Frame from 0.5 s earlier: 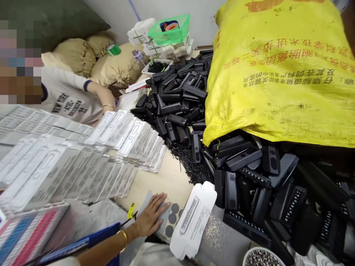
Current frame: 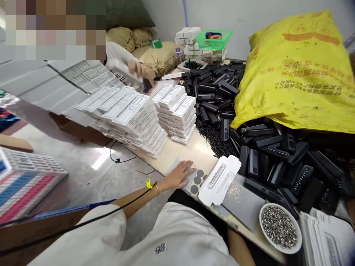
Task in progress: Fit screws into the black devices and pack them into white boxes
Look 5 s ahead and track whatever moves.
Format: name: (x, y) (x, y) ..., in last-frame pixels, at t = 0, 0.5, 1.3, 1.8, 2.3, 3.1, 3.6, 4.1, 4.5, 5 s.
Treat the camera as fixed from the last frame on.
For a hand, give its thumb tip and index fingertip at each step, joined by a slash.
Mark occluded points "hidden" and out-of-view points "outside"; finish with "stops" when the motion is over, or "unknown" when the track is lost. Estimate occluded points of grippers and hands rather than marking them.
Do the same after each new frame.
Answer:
black plastic device: hidden hidden hidden hidden hidden hidden hidden (270, 194) (242, 179) (240, 181)
flat white box blank: (220, 180) (220, 180) (220, 180) (220, 180) (220, 180) (222, 182) (224, 190) stops
small stack of flat white box blanks: (219, 182) (219, 182) (219, 182) (219, 182) (219, 182) (221, 183) (223, 191) stops
small metal screw: hidden hidden hidden hidden hidden hidden hidden (278, 216) (256, 200) (254, 200)
left hand: (188, 179)/(196, 169) (192, 165)/(196, 157) (198, 140)/(193, 132) (199, 128)/(195, 123) unknown

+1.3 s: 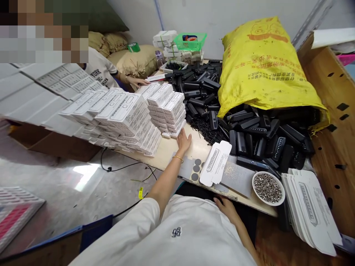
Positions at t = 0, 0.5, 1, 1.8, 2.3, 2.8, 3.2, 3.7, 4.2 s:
black plastic device: hidden hidden hidden hidden hidden (257, 163) (233, 154) (232, 158) (232, 158)
small metal screw: hidden hidden hidden hidden hidden (265, 178) (247, 169) stops
left hand: (191, 133)/(185, 127) (190, 123)/(186, 119) unknown
right hand: (214, 197)/(212, 196) (215, 200)/(213, 199) (230, 167)/(229, 163) (226, 160)/(224, 153) (267, 185)/(264, 188) (266, 177)/(266, 178) (251, 170)/(250, 171) (247, 171)/(246, 172) (248, 171)/(245, 172)

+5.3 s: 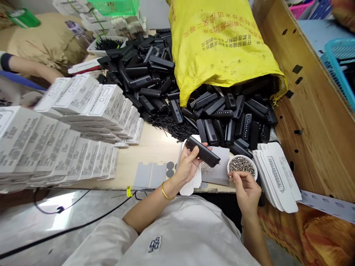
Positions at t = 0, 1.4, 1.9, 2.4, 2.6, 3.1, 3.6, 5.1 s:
black plastic device: (203, 151) (207, 147) (210, 151) (228, 159) (226, 162) (223, 167) hidden (215, 168)
packed white box: hidden hidden hidden hidden hidden hidden (118, 119) (133, 134)
left hand: (201, 145)/(196, 142) (209, 140)/(207, 141) (212, 140)/(217, 148) (208, 164)/(206, 160) (209, 168)/(205, 166) (203, 166)/(201, 168) (183, 153)/(177, 141) (138, 142)/(137, 130)
right hand: (232, 173)/(229, 174) (238, 169)/(235, 172) (235, 148)/(232, 142) (243, 154)/(241, 150) (242, 159)/(238, 154) (237, 163)/(234, 158) unknown

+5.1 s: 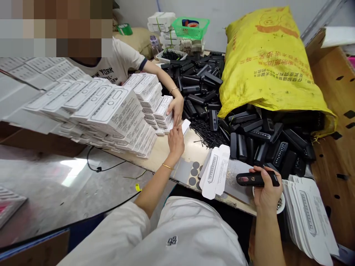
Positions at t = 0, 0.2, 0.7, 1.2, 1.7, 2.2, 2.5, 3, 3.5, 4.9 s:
black plastic device: (256, 179) (258, 181) (262, 186) (267, 191) (269, 181) (241, 181) (241, 181) (241, 181) hidden (243, 175)
flat white box blank: (215, 171) (215, 171) (215, 171) (215, 171) (215, 171) (217, 171) (218, 167) (224, 182) (223, 186) (222, 151)
small stack of flat white box blanks: (214, 172) (214, 172) (214, 172) (214, 172) (214, 172) (216, 172) (217, 175) (224, 166) stops
packed white box: (183, 128) (184, 128) (182, 131) (152, 91) stops
left hand: (179, 135)/(181, 125) (178, 135)/(179, 126) (183, 142)/(181, 126) (156, 87)/(149, 82) (207, 146)/(209, 137) (213, 174)/(216, 161) (219, 168)/(216, 151) (230, 172)/(224, 153) (233, 171)/(221, 153) (223, 158)/(222, 141)
right hand: (262, 169)/(266, 169) (263, 172)/(267, 171) (267, 174)/(271, 173) (271, 179)/(274, 177) (272, 168)/(273, 169) (225, 157)/(225, 153) (230, 152)/(232, 155) (242, 160)/(240, 156) (235, 161)/(234, 163) (244, 176)/(241, 170)

